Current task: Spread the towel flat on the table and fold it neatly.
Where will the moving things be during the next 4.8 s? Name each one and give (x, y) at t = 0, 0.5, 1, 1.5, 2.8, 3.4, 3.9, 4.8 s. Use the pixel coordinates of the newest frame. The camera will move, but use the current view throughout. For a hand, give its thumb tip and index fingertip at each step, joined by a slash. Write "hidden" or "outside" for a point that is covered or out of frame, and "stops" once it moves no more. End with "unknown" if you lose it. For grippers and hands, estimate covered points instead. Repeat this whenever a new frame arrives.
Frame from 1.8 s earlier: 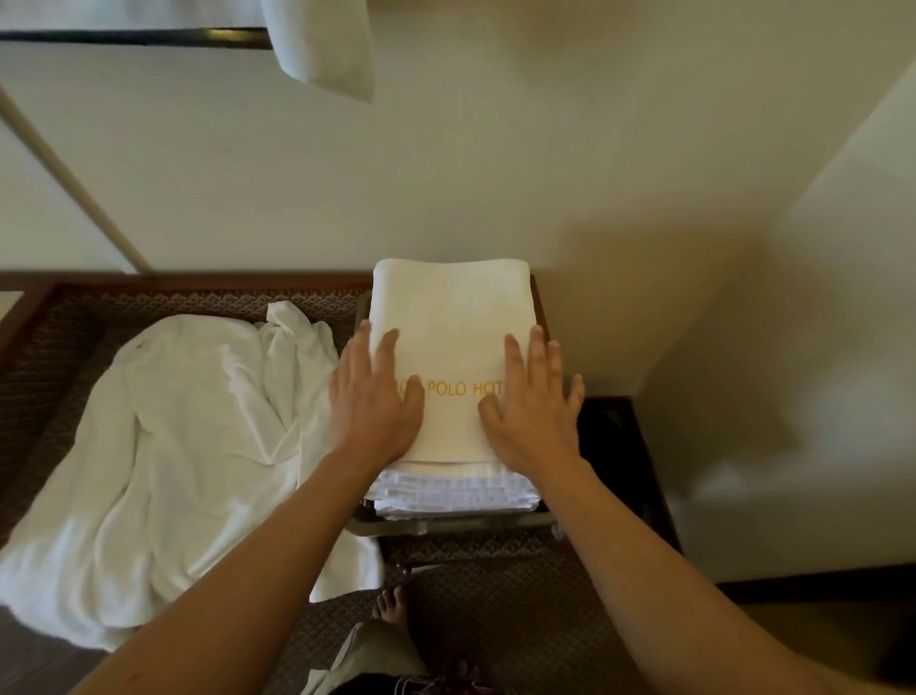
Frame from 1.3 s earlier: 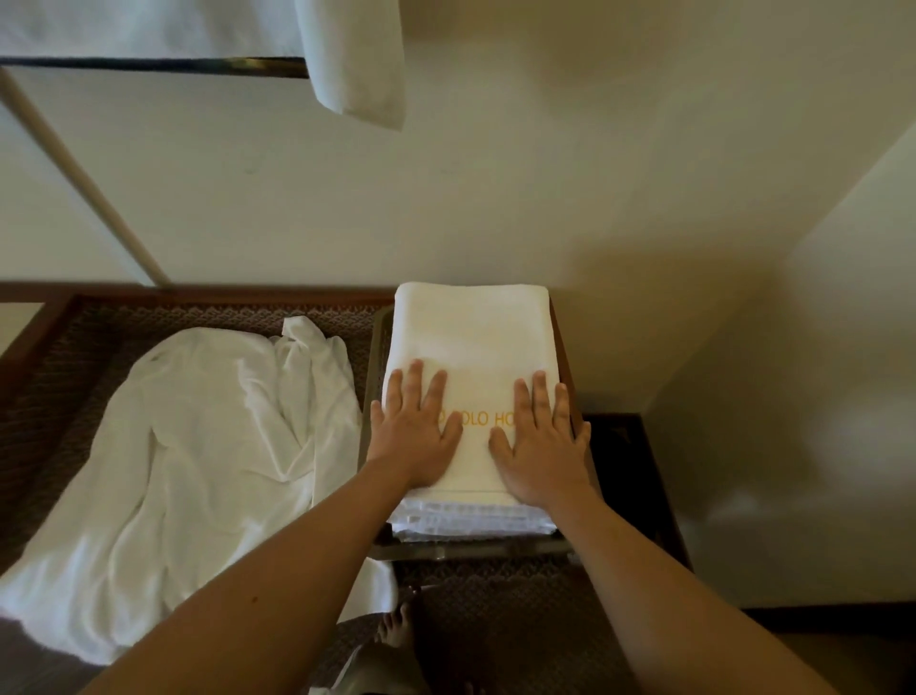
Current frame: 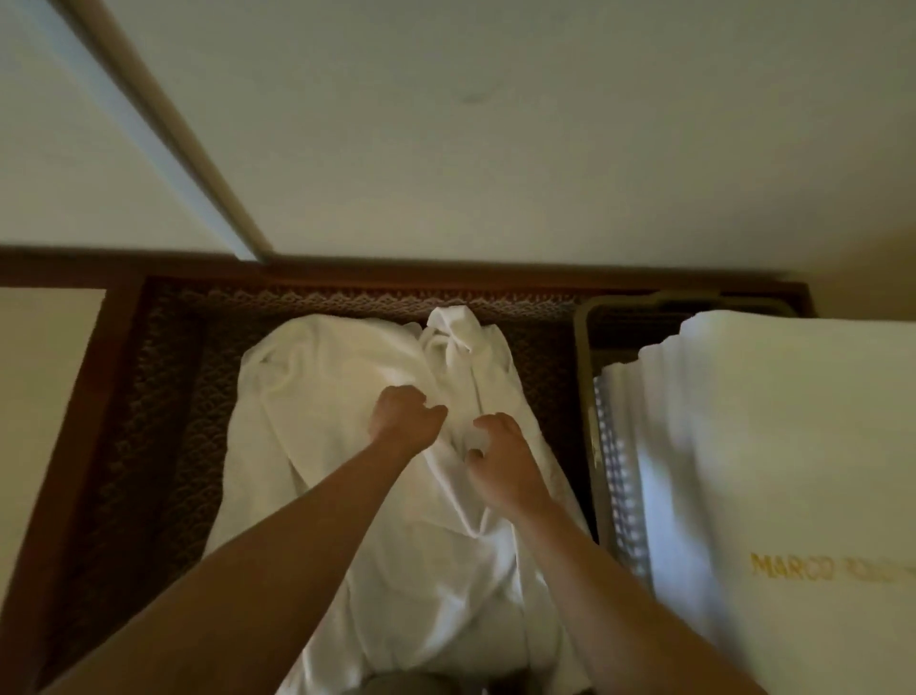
white towel: (401, 473) (416, 546) outside outside outside outside outside outside
left hand: (445, 407)/(425, 407) (424, 552)/(466, 462) outside outside outside outside outside outside
right hand: (475, 452)/(474, 422) (450, 463)/(444, 457) outside outside outside outside outside unknown

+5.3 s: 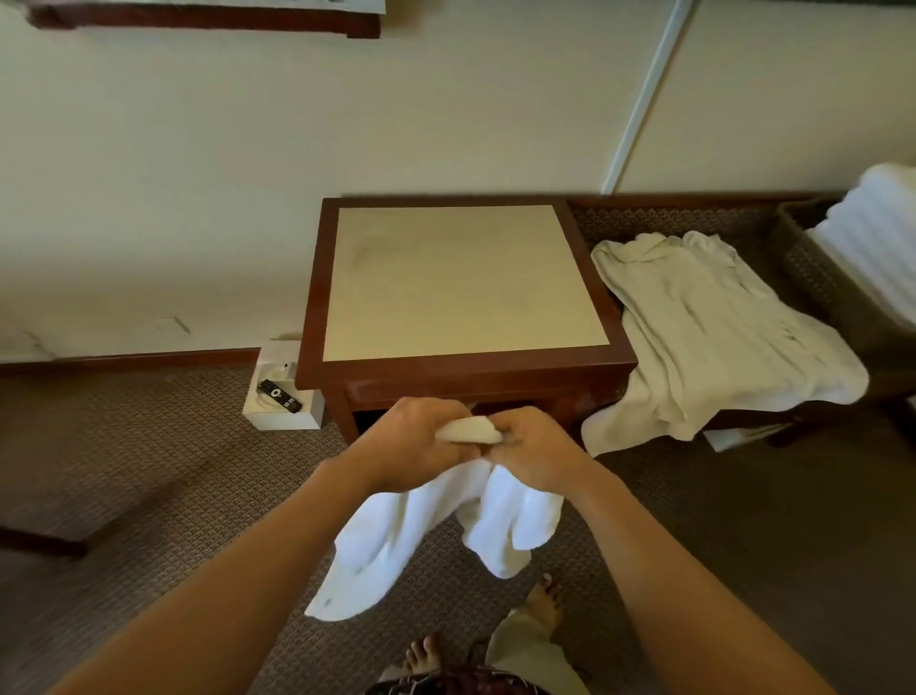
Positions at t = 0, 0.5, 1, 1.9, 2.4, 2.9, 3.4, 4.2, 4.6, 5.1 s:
white towel: (444, 509) (485, 491) (465, 524) (458, 522) (467, 535) (450, 547) (458, 520) (501, 506) (500, 500) (488, 499)
left hand: (477, 451)/(481, 439) (393, 456)/(382, 455) (464, 461)/(485, 464) (452, 448)/(462, 445) (476, 450)/(480, 463) (467, 450)/(471, 468) (468, 471)/(467, 487) (474, 494)/(477, 494) (465, 513)/(477, 504) (406, 472)/(414, 470)
right hand: (477, 452)/(471, 454) (541, 426)/(533, 425) (507, 489)/(511, 465) (475, 454)/(468, 450) (490, 453)/(478, 439) (478, 460)/(476, 435) (504, 433)/(484, 427) (527, 405)/(504, 395) (523, 402)/(499, 385) (592, 368)/(572, 352)

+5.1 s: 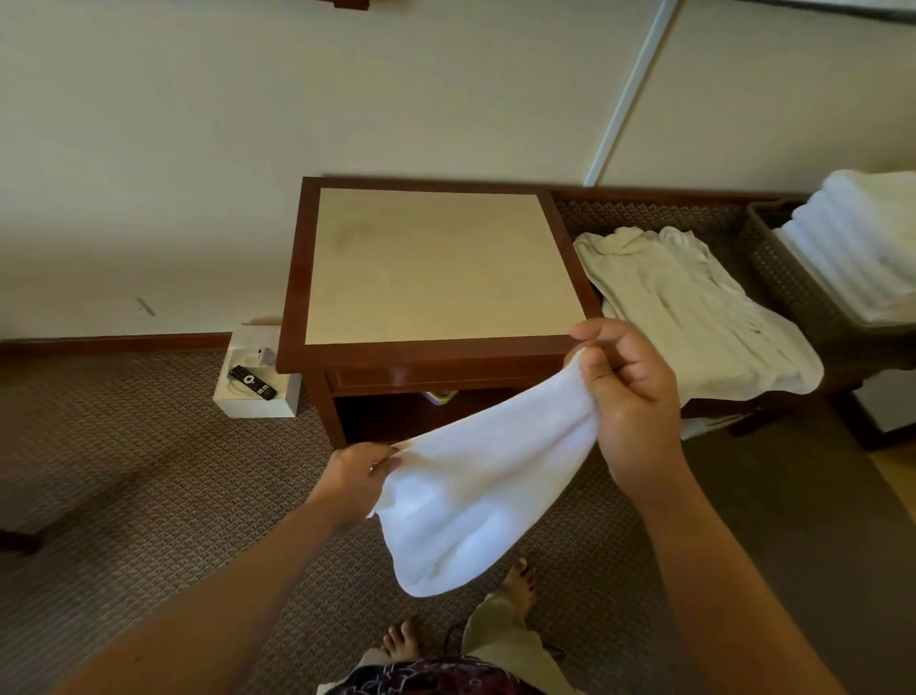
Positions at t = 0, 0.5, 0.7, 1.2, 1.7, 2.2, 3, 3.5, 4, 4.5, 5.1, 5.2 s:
white towel: (479, 480) (477, 501) (490, 498) (506, 509) (507, 514) (514, 479) (475, 460) (427, 453) (461, 444) (490, 318) (489, 247) (486, 249)
left hand: (393, 456)/(401, 454) (468, 433)/(457, 407) (426, 477)/(438, 469) (410, 477)/(415, 473) (488, 478)/(503, 425) (384, 461)/(391, 460) (340, 391)/(349, 389) (316, 360)/(326, 352) (356, 348)/(346, 355) (424, 227)/(407, 241) (440, 167)/(421, 175) (441, 170)/(422, 179)
right hand: (588, 350)/(571, 333) (478, 431)/(474, 444) (510, 434)/(489, 436) (550, 427)/(536, 435) (525, 442)/(520, 460) (659, 318)/(644, 374) (652, 406)/(645, 396) (563, 460)/(564, 442) (627, 399)/(628, 391) (640, 259)/(637, 258) (579, 174)/(579, 183) (575, 177)/(574, 188)

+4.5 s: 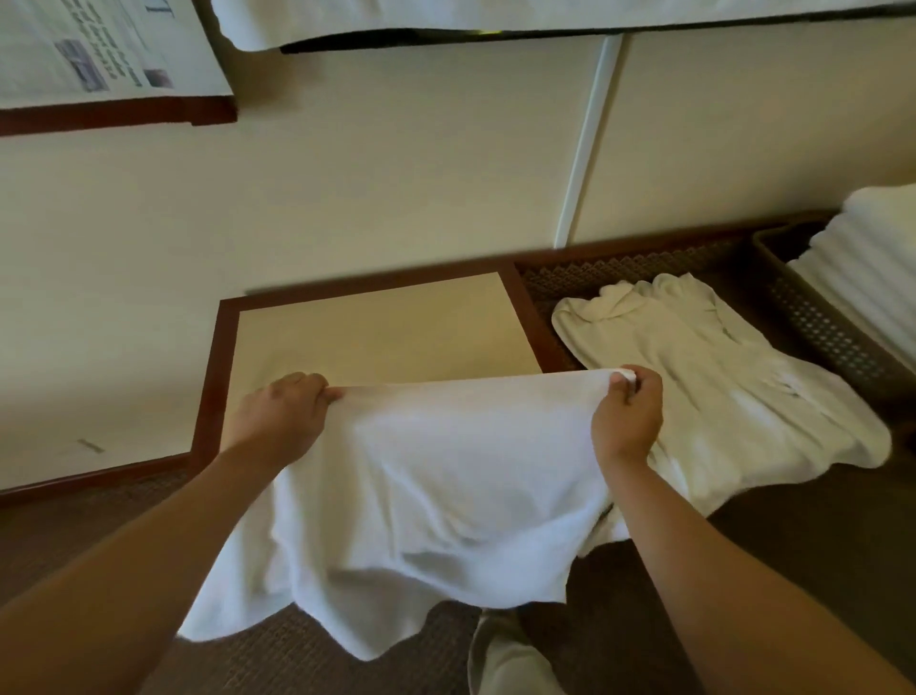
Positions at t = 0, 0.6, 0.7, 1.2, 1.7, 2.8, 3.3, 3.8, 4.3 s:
white towel: (437, 494) (445, 351) (444, 352) (417, 355) (395, 353) (401, 395) (396, 405) (405, 406) (406, 409)
left hand: (335, 385)/(317, 403) (374, 266)/(356, 276) (378, 267)/(359, 278) (366, 269)/(356, 282) (278, 296)/(257, 308) (221, 491)/(193, 481) (358, 508)/(340, 466) (395, 477)/(375, 441) (395, 477)/(374, 442)
right hand: (626, 377)/(623, 372) (543, 241)/(545, 249) (539, 243)/(541, 253) (448, 266)/(446, 256) (377, 291)/(381, 273) (405, 453)/(411, 419) (451, 473)/(457, 431) (607, 431)/(581, 451) (623, 427)/(608, 440)

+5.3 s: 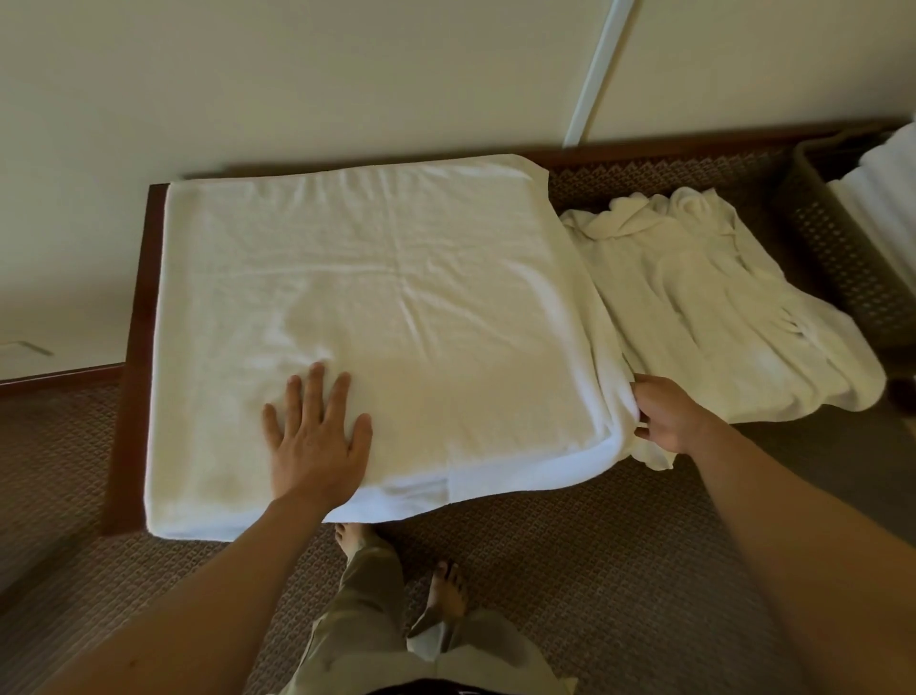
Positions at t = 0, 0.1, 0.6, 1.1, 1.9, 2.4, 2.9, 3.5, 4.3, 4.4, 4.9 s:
left hand: (362, 416)/(340, 373) (361, 415)/(341, 373) (356, 420)/(330, 376) (354, 422)/(330, 377) (373, 476)/(370, 468) (350, 475)/(347, 477) stops
right hand: (614, 400)/(607, 393) (618, 400)/(609, 392) (630, 371)/(639, 371) (619, 390)/(611, 401) (628, 395)/(631, 410) (627, 392)/(636, 405) (622, 435)/(611, 434) (628, 445)/(631, 438) (617, 443)/(606, 449) stops

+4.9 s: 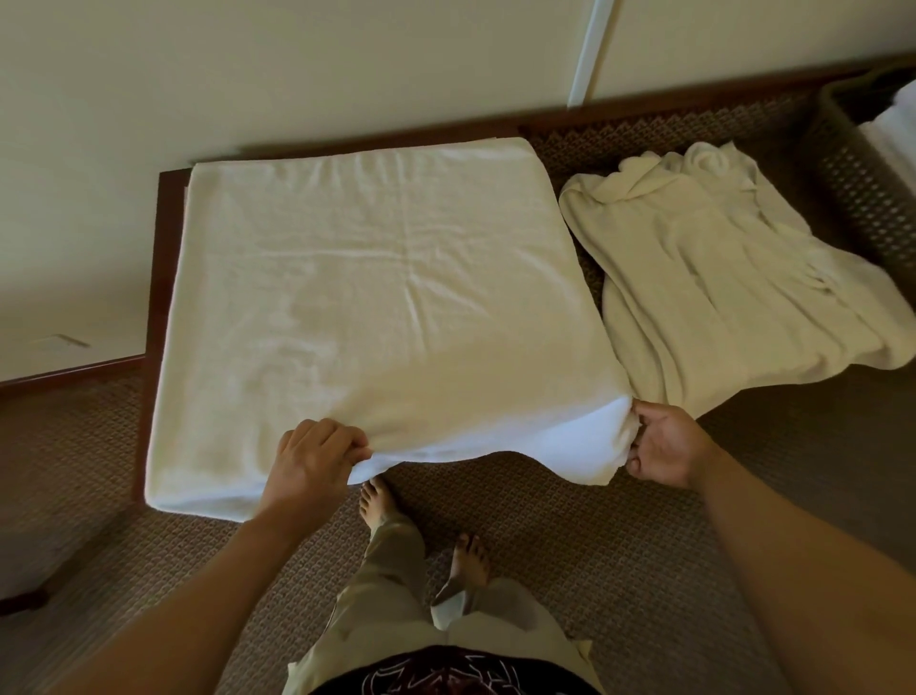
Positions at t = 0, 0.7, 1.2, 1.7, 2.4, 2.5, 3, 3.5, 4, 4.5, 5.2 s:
white towel: (379, 315) (389, 315) (392, 315) (385, 317) (381, 314) (383, 316) (373, 318) (370, 314) (374, 317) (343, 280) (364, 255)
left hand: (359, 446)/(357, 446) (328, 449)/(325, 446) (232, 430)/(215, 430) (204, 447)/(207, 449) (192, 448)/(149, 460) (186, 451)/(155, 468) (331, 428)/(318, 385) (264, 401)/(229, 364) (310, 238)/(289, 211) (231, 190)/(198, 171) (391, 155)/(370, 133)
right hand: (621, 403)/(609, 412) (636, 392)/(630, 381) (629, 364)/(631, 380) (643, 367)/(651, 361) (481, 367)/(495, 318) (432, 392)/(441, 341) (356, 430)/(356, 382) (459, 350)/(481, 307) (419, 221)/(435, 191) (380, 156)/(397, 135) (528, 114)/(530, 124)

